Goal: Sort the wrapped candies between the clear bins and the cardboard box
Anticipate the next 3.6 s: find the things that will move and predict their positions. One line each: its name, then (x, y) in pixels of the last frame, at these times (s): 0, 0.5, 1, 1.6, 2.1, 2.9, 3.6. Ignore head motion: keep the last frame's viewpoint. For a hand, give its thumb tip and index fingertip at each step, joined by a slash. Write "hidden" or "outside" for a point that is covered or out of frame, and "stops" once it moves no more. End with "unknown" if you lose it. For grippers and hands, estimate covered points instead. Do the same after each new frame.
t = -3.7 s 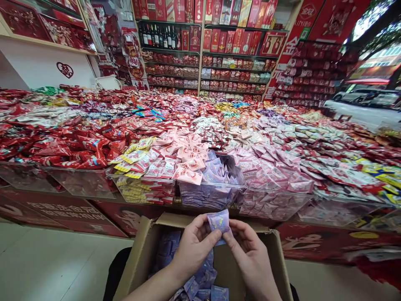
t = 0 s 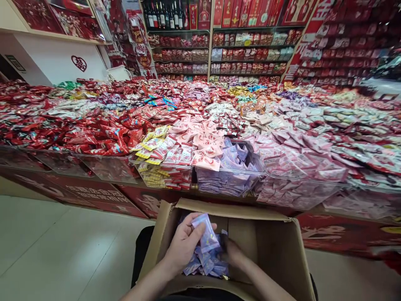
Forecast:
purple wrapped candy: (206, 232) (208, 208) (219, 206) (228, 229) (220, 230) (231, 154) hidden
purple wrapped candy: hidden (232, 253) (235, 219) (234, 229) (232, 235) (234, 157) hidden
left hand: (205, 223)/(205, 218) (207, 203)/(204, 192) (231, 219)/(222, 195) (227, 245)/(234, 203) (215, 239)/(224, 199) (193, 204)/(199, 199) (191, 204)/(199, 201)

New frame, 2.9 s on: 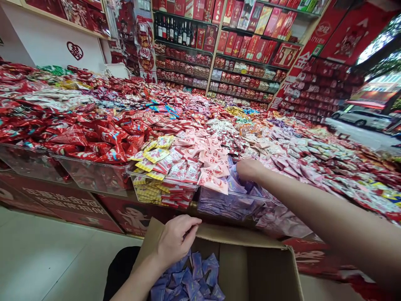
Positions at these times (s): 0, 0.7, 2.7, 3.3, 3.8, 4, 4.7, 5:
left hand: (196, 229)/(204, 223) (194, 228)/(203, 226) (243, 174)/(234, 171) (241, 176)/(234, 173) (240, 176)/(233, 173) stops
right hand: (244, 179)/(241, 176) (243, 163)/(247, 166) (232, 165)/(233, 163) (230, 235)/(221, 232) (200, 224)/(200, 222) (202, 221)/(202, 218) (206, 228)/(202, 226) (211, 230)/(204, 228)

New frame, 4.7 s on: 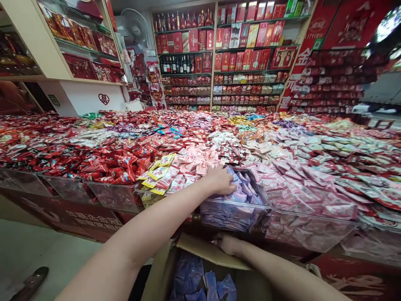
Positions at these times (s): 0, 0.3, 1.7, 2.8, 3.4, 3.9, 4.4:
left hand: (237, 186)/(231, 184) (237, 187)/(230, 184) (233, 181)/(228, 179) (232, 182)/(231, 170) (223, 186)/(222, 179) (221, 185)/(222, 183) (221, 185)/(223, 183)
right hand: (216, 243)/(213, 241) (220, 244)/(213, 242) (234, 178)/(236, 177) (234, 172)/(233, 175) (232, 183)/(234, 182) (235, 164)/(234, 164) (234, 167)/(231, 169)

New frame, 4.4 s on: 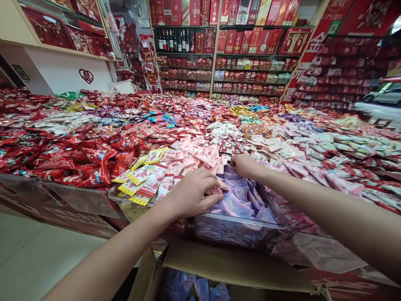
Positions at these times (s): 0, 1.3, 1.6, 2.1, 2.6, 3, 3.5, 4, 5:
right hand: (237, 167)/(233, 169) (236, 182)/(233, 175) (236, 182)/(235, 179) (232, 180)/(231, 169) (234, 176)/(235, 172) (249, 183)/(248, 179) (250, 173)/(252, 170) (248, 176)/(244, 172) (249, 174)/(250, 169)

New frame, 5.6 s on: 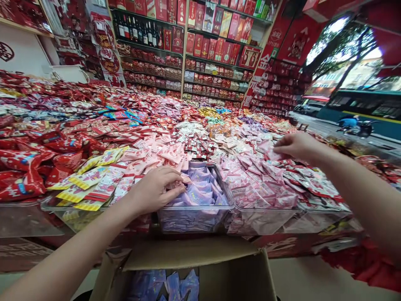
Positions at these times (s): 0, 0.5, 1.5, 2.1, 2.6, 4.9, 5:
pink wrapped candy: (270, 150) (243, 161) hidden hidden hidden hidden hidden
left hand: (183, 189)/(188, 184) (183, 192)/(185, 188) (183, 192)/(187, 187) (184, 192)/(187, 186) (184, 192)/(185, 187) (196, 184)/(192, 189) (196, 183)/(192, 189)
right hand: (270, 149)/(271, 150) (241, 156)/(240, 159) (205, 183)/(199, 185) (204, 194)/(201, 189) (202, 187)/(201, 182) unknown

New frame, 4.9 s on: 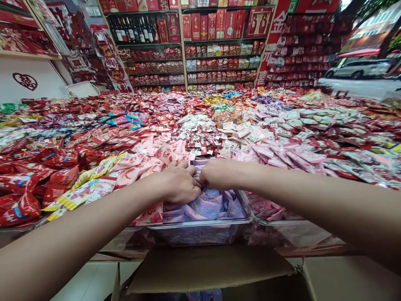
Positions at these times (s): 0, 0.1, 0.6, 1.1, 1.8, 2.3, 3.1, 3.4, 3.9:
purple wrapped candy: hidden hidden hidden hidden (216, 164) (221, 163) (204, 169) (216, 164) (205, 181)
left hand: (200, 190)/(196, 196) (199, 189)/(197, 195) (197, 196)/(201, 193) (198, 197)/(200, 193) (198, 199)/(202, 187) (197, 200)/(201, 196) (213, 177)/(211, 159) (209, 176)/(209, 159) (196, 194)/(191, 197)

